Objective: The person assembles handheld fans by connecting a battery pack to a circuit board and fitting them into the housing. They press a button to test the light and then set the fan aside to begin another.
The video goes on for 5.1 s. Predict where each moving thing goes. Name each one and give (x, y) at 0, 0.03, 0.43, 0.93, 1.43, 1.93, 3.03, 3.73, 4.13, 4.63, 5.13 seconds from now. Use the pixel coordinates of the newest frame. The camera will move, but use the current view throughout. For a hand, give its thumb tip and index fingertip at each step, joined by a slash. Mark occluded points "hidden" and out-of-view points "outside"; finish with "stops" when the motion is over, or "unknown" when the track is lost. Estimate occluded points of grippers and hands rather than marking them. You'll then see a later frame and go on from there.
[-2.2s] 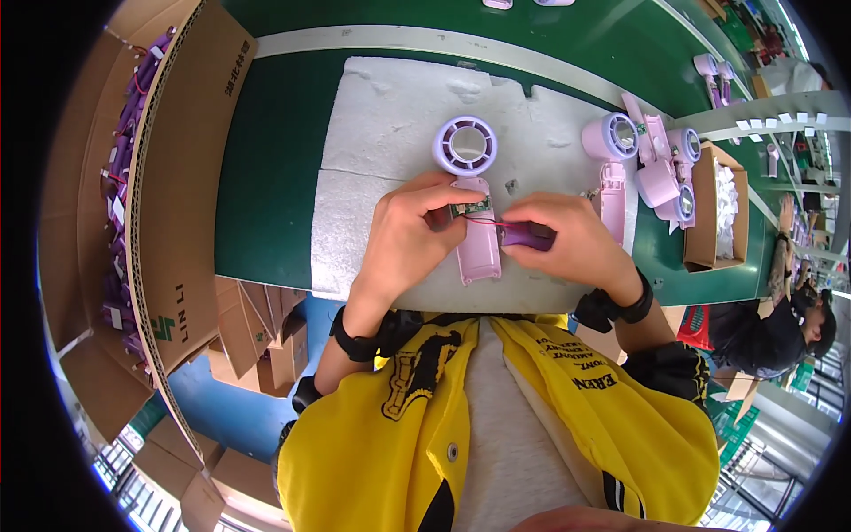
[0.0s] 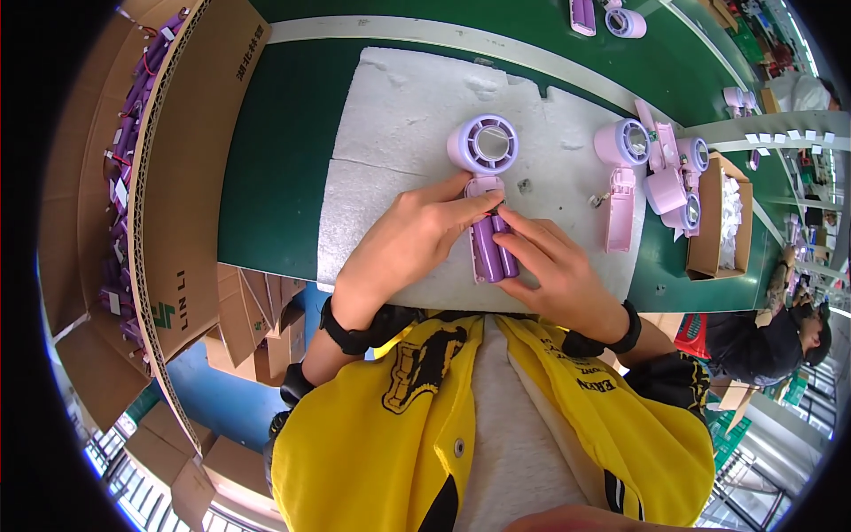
lilac handheld fan housing: (487, 186) (486, 186) (481, 190) (491, 182) (487, 187) outside stops
purple battery pack: (495, 247) (495, 248) (491, 250) (492, 245) (484, 249) (613, 4) stops
small green circuit board: (489, 206) (489, 206) (486, 211) (478, 213) (470, 207) hidden hidden hidden hidden hidden hidden
lilac handheld fan housing: hidden hidden hidden hidden outside outside (470, 29) (485, 180) (501, 174) (486, 185) (490, 193)
purple battery pack: hidden hidden hidden hidden hidden hidden hidden hidden hidden (582, 196) (528, 212)
left hand: (469, 218)/(498, 192) (469, 218)/(498, 193) (474, 227)/(493, 198) (479, 246)/(493, 195) (467, 243)/(482, 195) (458, 211)/(460, 165) (525, 189)/(520, 151) (536, 184)/(536, 142) (534, 182)/(530, 154) (495, 193)/(492, 177) (472, 217)/(465, 198)
right hand: (506, 278)/(502, 241) (505, 278)/(502, 240) (498, 283)/(498, 245) (486, 273)/(490, 212) (480, 280)/(475, 225) (508, 140)/(526, 87) (514, 19)/(499, 25) (322, 206)/(315, 168) (194, 88)/(212, 67) (589, 86)/(573, 116) (503, 212)/(509, 195)

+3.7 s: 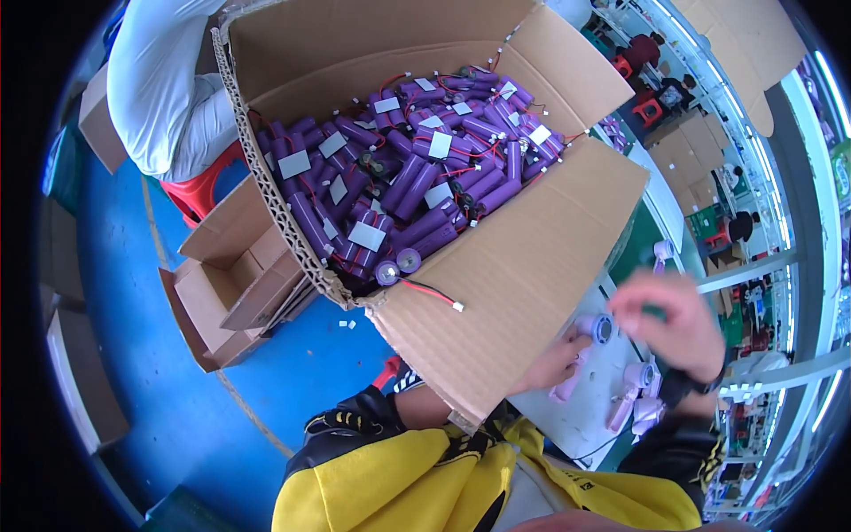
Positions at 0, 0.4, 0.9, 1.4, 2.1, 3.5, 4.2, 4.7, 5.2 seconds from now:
purple battery pack: hidden hidden (614, 380) (566, 379) (561, 385) (569, 386) hidden hidden hidden
small green circuit board: hidden hidden hidden (537, 350) (542, 360) (546, 361) (547, 366) (552, 357) hidden
left hand: (574, 366)/(591, 342) (572, 364)/(581, 347) (550, 359)/(556, 349) (538, 365)/(544, 352) (535, 369)/(550, 361) (541, 369)/(559, 364) (550, 380)/(554, 369) (548, 373)/(549, 367) (539, 369)/(551, 365)
right hand: (614, 321)/(605, 302) (520, 149)/(530, 150) (648, 328)/(631, 339) (553, 372)/(562, 364) (547, 375)/(556, 368) (556, 385)/(560, 379) (547, 377)/(552, 373) stops

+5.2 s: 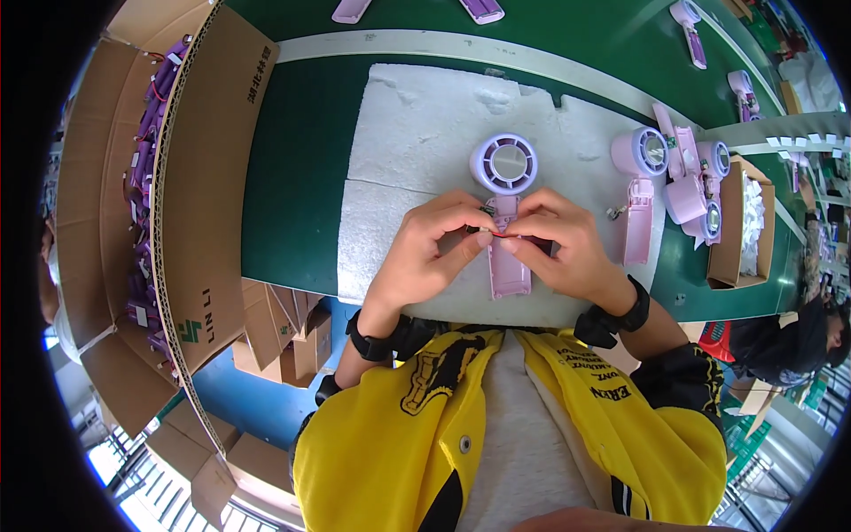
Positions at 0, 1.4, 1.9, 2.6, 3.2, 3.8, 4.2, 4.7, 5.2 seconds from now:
purple battery pack: hidden (539, 243) (538, 240) (544, 236) (547, 233) (555, 231) (548, 231) stops
small green circuit board: hidden (477, 222) (500, 222) (510, 220) (507, 216) (510, 214) (507, 214) stops
left hand: (483, 241)/(493, 228) (472, 243)/(477, 208) (476, 242)/(495, 204) (482, 237)/(494, 214) (488, 240)/(497, 211) (501, 239)/(505, 204) (492, 229)/(502, 196) (488, 243)/(501, 201) (489, 241)/(501, 201)
right hand: (507, 246)/(507, 236) (503, 242)/(502, 233) (502, 234)/(501, 200) (509, 234)/(504, 201) (509, 230)/(510, 201) (517, 223)/(524, 206) (512, 221)/(517, 205) (517, 228)/(518, 212) (517, 225)/(520, 212)

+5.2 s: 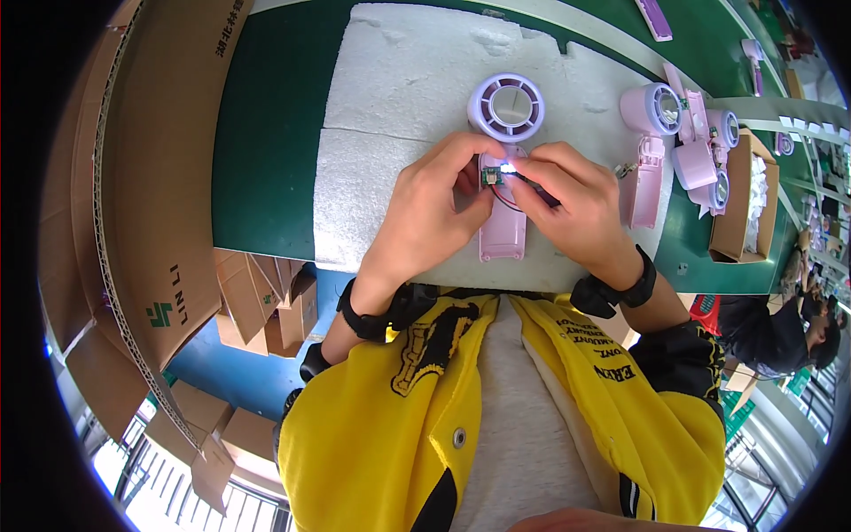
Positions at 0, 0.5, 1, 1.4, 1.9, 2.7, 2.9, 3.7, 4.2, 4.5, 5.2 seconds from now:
small green circuit board: (499, 173) (495, 180) (500, 178) (503, 174) (522, 175) (504, 169) (501, 173) (494, 172) (487, 171) stops
lilac handheld fan housing: hidden hidden outside outside outside (262, 116) stops
left hand: (482, 198)/(496, 155) (483, 194)/(506, 166) (477, 196)/(506, 167) (485, 192)/(514, 168) (501, 186)/(530, 165) (485, 186)/(514, 161) (484, 191)/(511, 162) (475, 189)/(503, 162) (464, 190)/(493, 161) stops
right hand: (513, 181)/(517, 166) (508, 177)/(515, 158) (544, 190)/(549, 153) (565, 2)/outside (557, 11)/(565, 8) (569, 202)/(572, 187) (564, 208)/(570, 197) (564, 208)/(566, 197) (558, 202)/(564, 195) (578, 193)/(581, 183) (540, 214)/(535, 180)

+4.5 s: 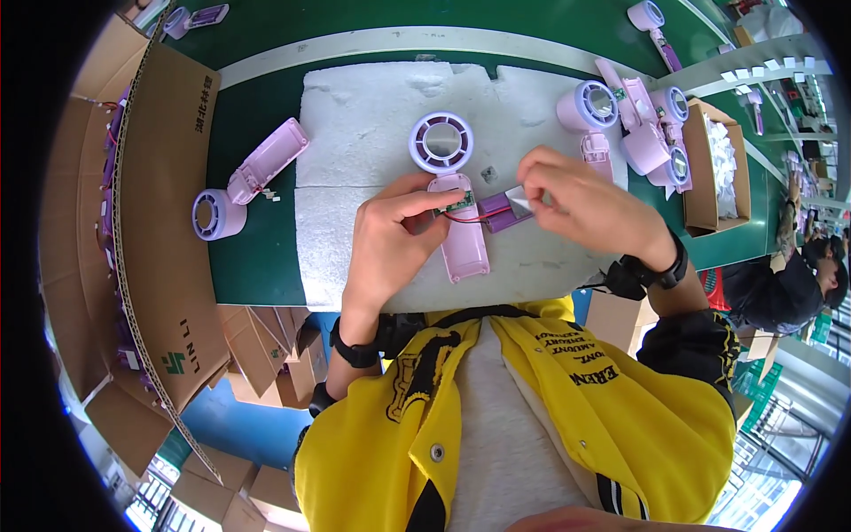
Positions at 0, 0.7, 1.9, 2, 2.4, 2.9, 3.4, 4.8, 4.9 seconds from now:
purple battery pack: (505, 209) (498, 211) (512, 227) (511, 228) (512, 258) (509, 258) (472, 254) (465, 241) (466, 244)
small green circuit board: (455, 203) (452, 205) (458, 202) (458, 202) (462, 201) stops
left hand: (436, 225)/(456, 194) (433, 223)/(451, 193) (438, 222)/(456, 190) (438, 222)/(456, 190) (447, 221)/(458, 189) (452, 220)/(459, 189) (454, 222)/(468, 188) (460, 247)/(471, 190) (463, 250)/(470, 192)
right hand: (541, 207)/(543, 197) (511, 235)/(496, 204) (504, 248)/(490, 220) (505, 249)/(491, 221) (533, 295)/(481, 224) (530, 301)/(486, 222) (491, 289)/(469, 225) (482, 277)/(487, 241) (483, 270)/(487, 235)

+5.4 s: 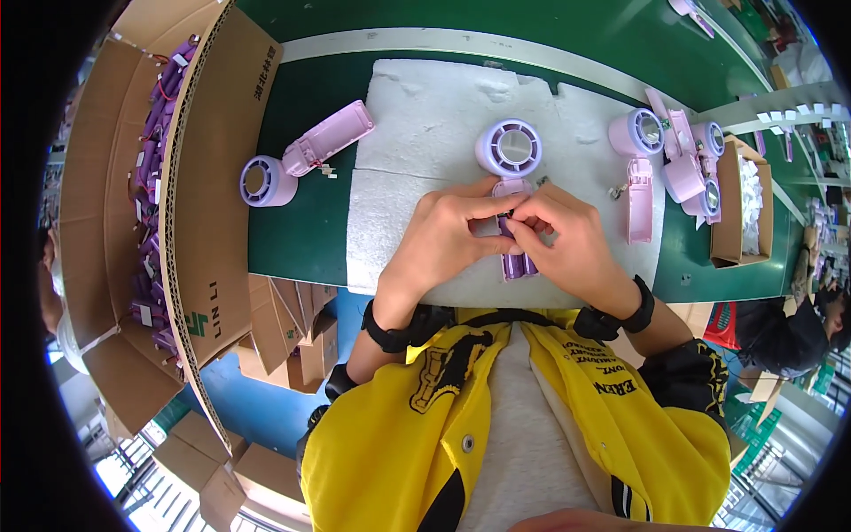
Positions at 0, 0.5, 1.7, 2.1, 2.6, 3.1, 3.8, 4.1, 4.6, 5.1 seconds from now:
lilac handheld fan housing: (512, 190) (493, 198) outside stops
purple battery pack: (517, 250) (509, 251) (542, 14) (542, 14) (542, 14) (542, 14) hidden hidden hidden hidden
lilac handheld fan housing: (300, 156) (300, 156) (456, 161) (492, 186) (553, 209) (527, 187) (517, 186) stops
purple battery pack: hidden hidden (211, 320) (211, 320) (200, 308) (648, 144) (572, 229) (548, 240) (538, 245) (560, 225)
small green circuit board: (327, 170) (327, 170) hidden hidden hidden hidden (486, 222) (494, 223) (493, 201) (493, 197)
left hand: (507, 250)/(521, 195) (518, 248)/(532, 196) (547, 183)/(525, 155) (555, 194)/(544, 148) (555, 170)/(551, 153) (543, 201)/(532, 188) (497, 239)/(494, 214) (490, 239)/(496, 213) (480, 238)/(500, 221) (486, 236)/(501, 219)
right hand: (509, 229)/(521, 219) (529, 280)/(526, 231) (577, 191)/(576, 132) (488, 258)/(421, 181) (211, 292)/(213, 258) (704, 68)/(686, 77) (535, 224)/(548, 217) (516, 229)/(525, 223) (520, 231)/(523, 226) (520, 216)/(526, 203)

